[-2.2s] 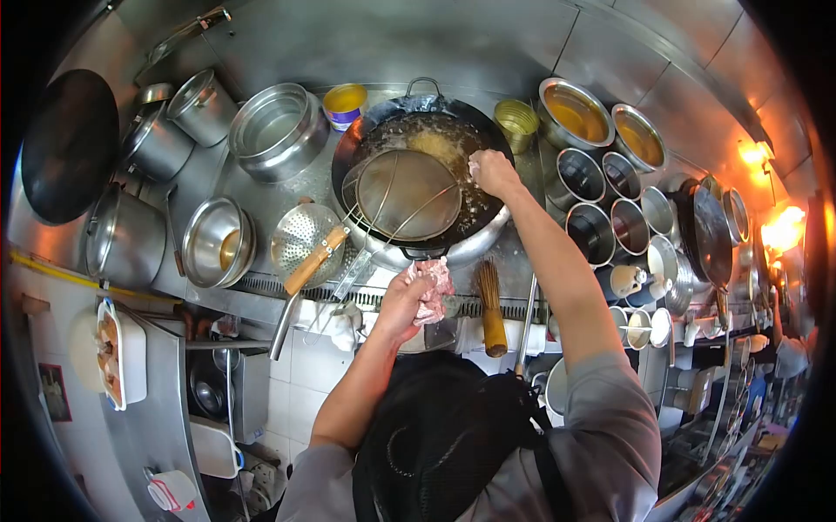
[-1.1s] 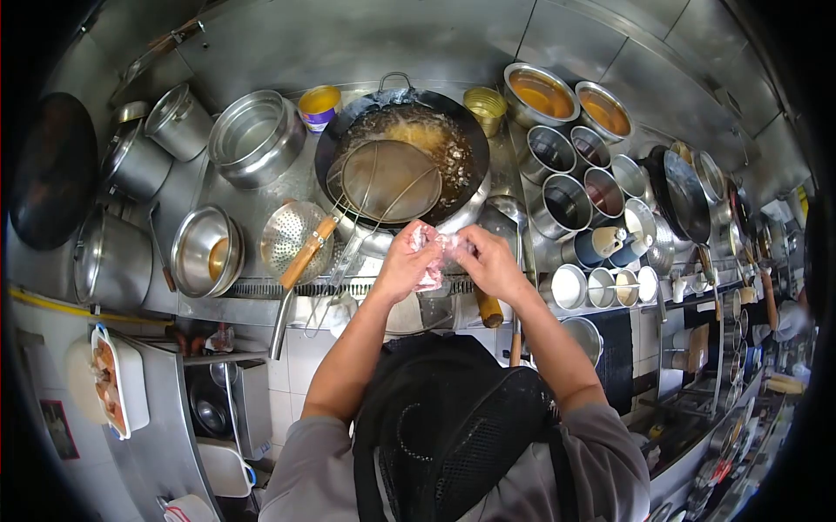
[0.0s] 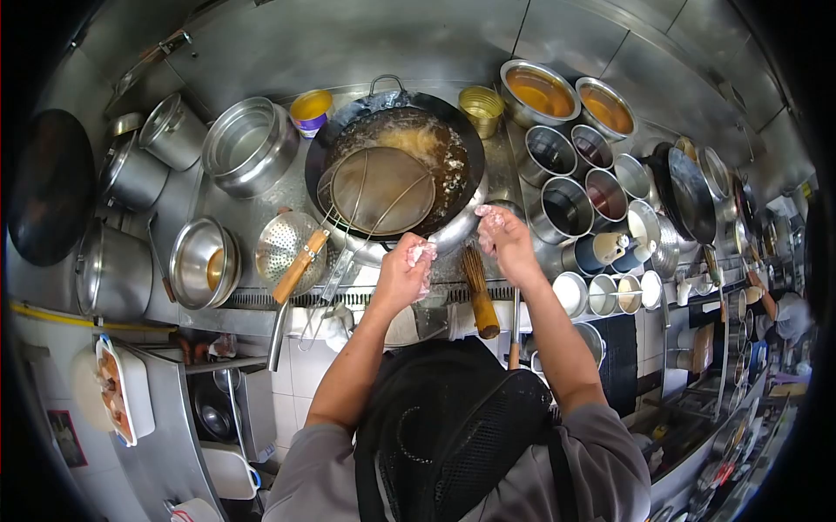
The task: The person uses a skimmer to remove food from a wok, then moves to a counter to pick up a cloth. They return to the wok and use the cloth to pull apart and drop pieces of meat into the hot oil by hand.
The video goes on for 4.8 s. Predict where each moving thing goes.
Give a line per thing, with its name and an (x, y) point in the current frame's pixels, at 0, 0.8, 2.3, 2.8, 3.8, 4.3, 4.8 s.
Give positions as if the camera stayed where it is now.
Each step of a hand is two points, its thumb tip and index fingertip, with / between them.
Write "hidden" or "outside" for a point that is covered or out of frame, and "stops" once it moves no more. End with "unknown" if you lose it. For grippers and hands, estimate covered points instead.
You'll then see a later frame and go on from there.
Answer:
handful of floured raw meat pieces: (422, 261) (395, 281) (415, 250) (414, 249) (418, 236) (428, 217) (434, 241)
left hand: (432, 247)/(429, 248) (389, 254)/(397, 256) (404, 229)/(404, 227) (424, 252)/(413, 236) (434, 242)/(425, 231) (441, 220)/(434, 210) (443, 242)/(442, 243)
right hand: (485, 216)/(477, 212) (426, 117)/(427, 138) (435, 238)/(431, 227) (444, 253)/(439, 234) (448, 228)/(449, 225) (456, 204)/(456, 204) (467, 214)/(467, 206)

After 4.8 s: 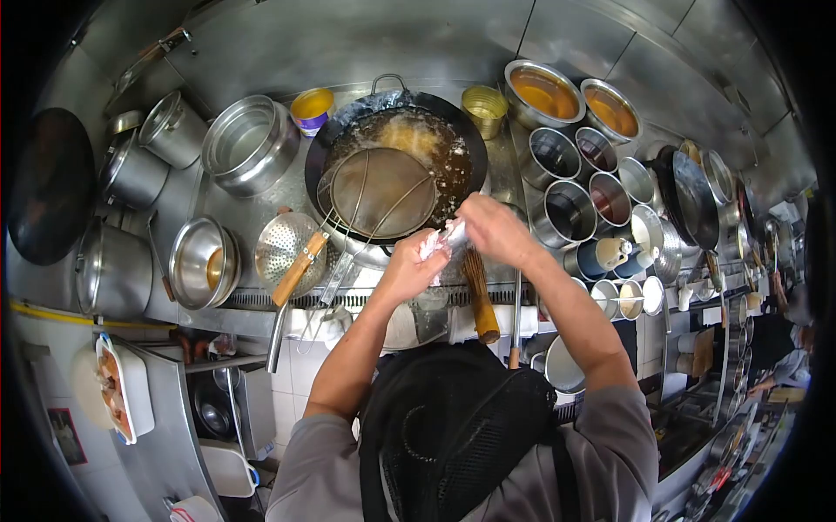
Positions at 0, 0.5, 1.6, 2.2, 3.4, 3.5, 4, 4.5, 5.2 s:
handful of floured raw meat pieces: (435, 247) (417, 251) (418, 246) (409, 259) (391, 263) (400, 271) (398, 267) (417, 271) (418, 269)
left hand: (444, 248)/(443, 249) (427, 244)/(434, 238) (427, 235)/(429, 241) (414, 244)/(419, 248) (387, 247)/(401, 231) (405, 256)/(414, 235) (401, 253)/(406, 238) (422, 267)/(423, 256) (424, 262)/(422, 250)
right hand: (469, 220)/(469, 212) (510, 177)/(502, 184) (451, 214)/(446, 209) (472, 183)/(467, 187) (429, 237)/(417, 199) (410, 281)/(393, 247) (442, 242)/(432, 225) (466, 245)/(464, 239) (490, 175)/(481, 194)

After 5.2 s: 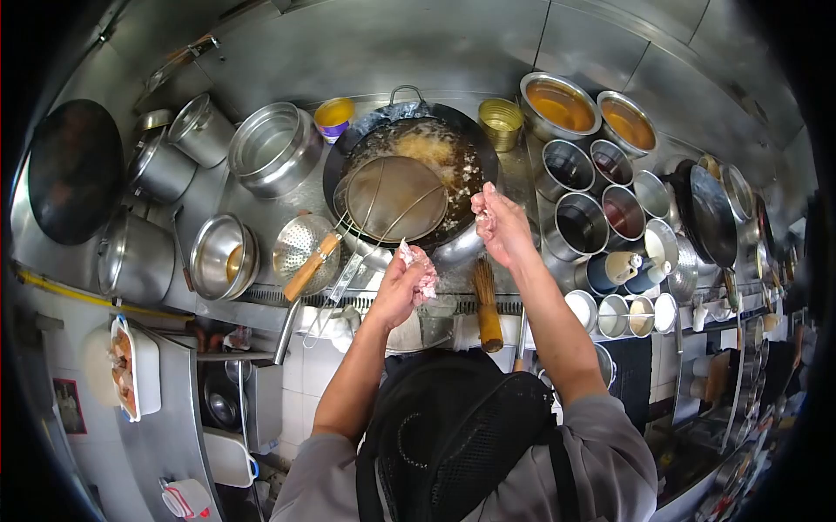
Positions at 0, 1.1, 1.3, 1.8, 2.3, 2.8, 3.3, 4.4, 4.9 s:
handful of floured raw meat pieces: (419, 271) (398, 280) (385, 289) (387, 274) (393, 273) (384, 240) (383, 279) (381, 244) (395, 253)
left hand: (425, 264)/(424, 253) (405, 271)/(418, 267) (389, 272)/(401, 263) (389, 269)/(391, 255) (396, 259)/(399, 251) (388, 239)/(379, 219) (385, 258)/(392, 253) (384, 238)/(379, 217) (398, 259)/(393, 230)
right hand: (491, 182)/(482, 201) (433, 275)/(429, 261) (455, 257)/(450, 256) (411, 270)/(414, 262) (484, 184)/(476, 176) (391, 121)/(403, 123) (389, 262)/(373, 238) (480, 181)/(476, 189) (452, 154)/(443, 154)

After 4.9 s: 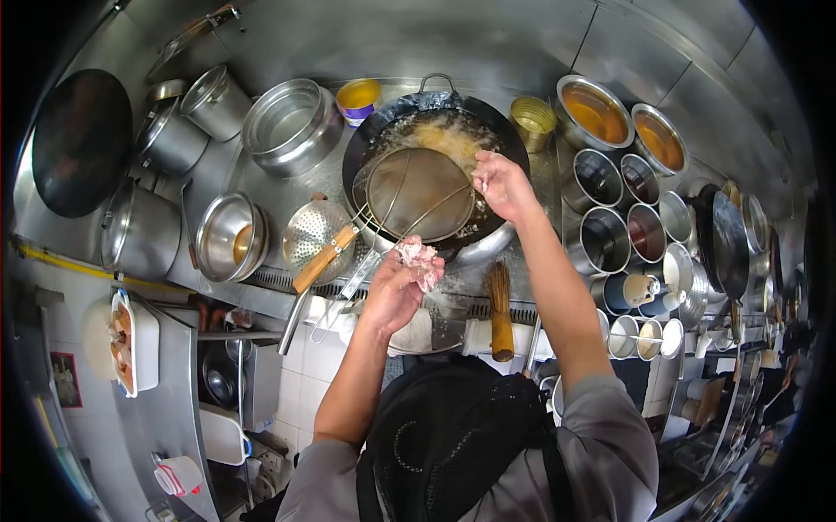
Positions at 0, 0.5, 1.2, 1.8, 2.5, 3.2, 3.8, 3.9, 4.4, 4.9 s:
handful of floured raw meat pieces: (419, 261) (419, 237) (417, 240) (404, 255) (433, 282) (445, 275) (438, 268) (430, 263) (421, 262) (405, 238)
left hand: (422, 268)/(419, 236) (439, 241)/(424, 221) (417, 242)/(426, 232) (413, 255)/(407, 240) (438, 281)/(444, 244) (450, 271)/(455, 260) (446, 267)/(449, 244) (430, 264)/(435, 233) (415, 241)/(426, 238) (403, 237)/(409, 224)
right hand: (487, 157)/(477, 155) (451, 213)/(449, 198) (490, 202)/(486, 188) (487, 176)/(486, 169) (454, 278)/(451, 257) (485, 253)/(491, 248) (524, 206)/(514, 223) (532, 190)/(521, 218) (483, 140)/(484, 140) (409, 228)/(402, 192)

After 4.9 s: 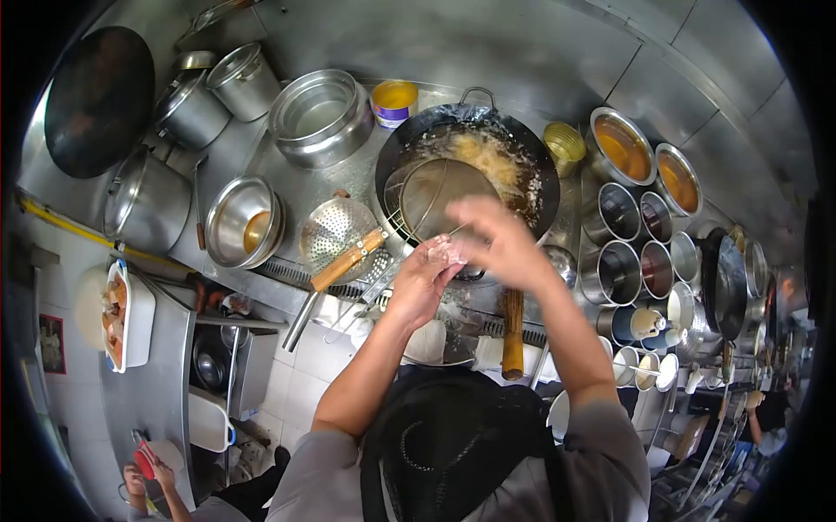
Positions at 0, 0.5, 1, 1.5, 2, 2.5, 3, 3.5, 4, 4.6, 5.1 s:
handful of floured raw meat pieces: (445, 253) (451, 275) (447, 268) (460, 262) (469, 270) (477, 282) (451, 282) (444, 264) (450, 261) (456, 316) (504, 329)
left hand: (444, 252)/(450, 239) (461, 271)/(464, 267) (455, 263)/(454, 255) (459, 258)/(462, 246) (475, 258)/(478, 256) (484, 277)/(487, 279) (449, 264)/(454, 265) (440, 262)/(453, 249) (455, 261)/(461, 251) (460, 317)/(464, 312) (384, 271)/(392, 285)
right hand: (457, 245)/(454, 208) (493, 265)/(488, 252) (505, 270)/(500, 266) (522, 252)/(514, 258) (480, 274)/(490, 265) (506, 277)/(510, 274) (563, 215)/(550, 211) (563, 175)/(543, 206) (527, 176)/(531, 165) (476, 324)/(472, 308) (519, 312)/(509, 303)

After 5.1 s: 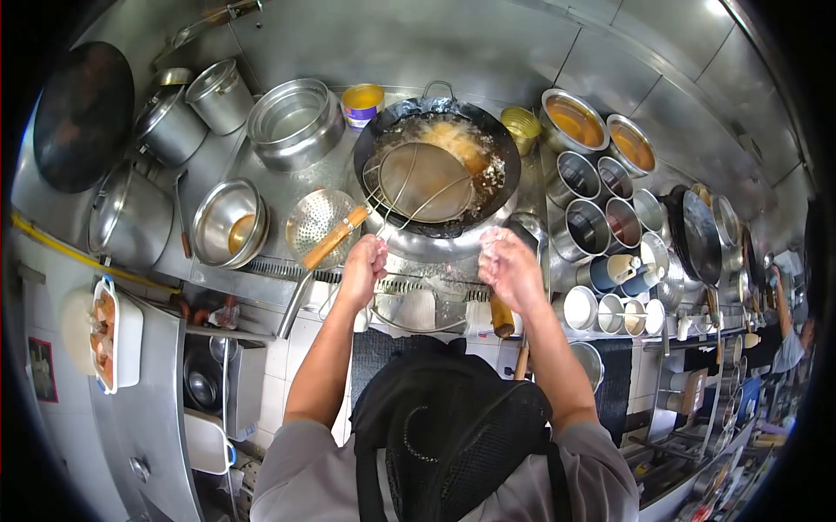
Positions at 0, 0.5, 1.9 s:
handful of floured raw meat pieces: (489, 258) (508, 208) hidden
left hand: (373, 231)/(381, 244) (348, 160)/(357, 184) (320, 23)/(305, 13)
right hand: (498, 240)/(488, 235) (519, 177)/(510, 188) (625, 51)/(625, 43)

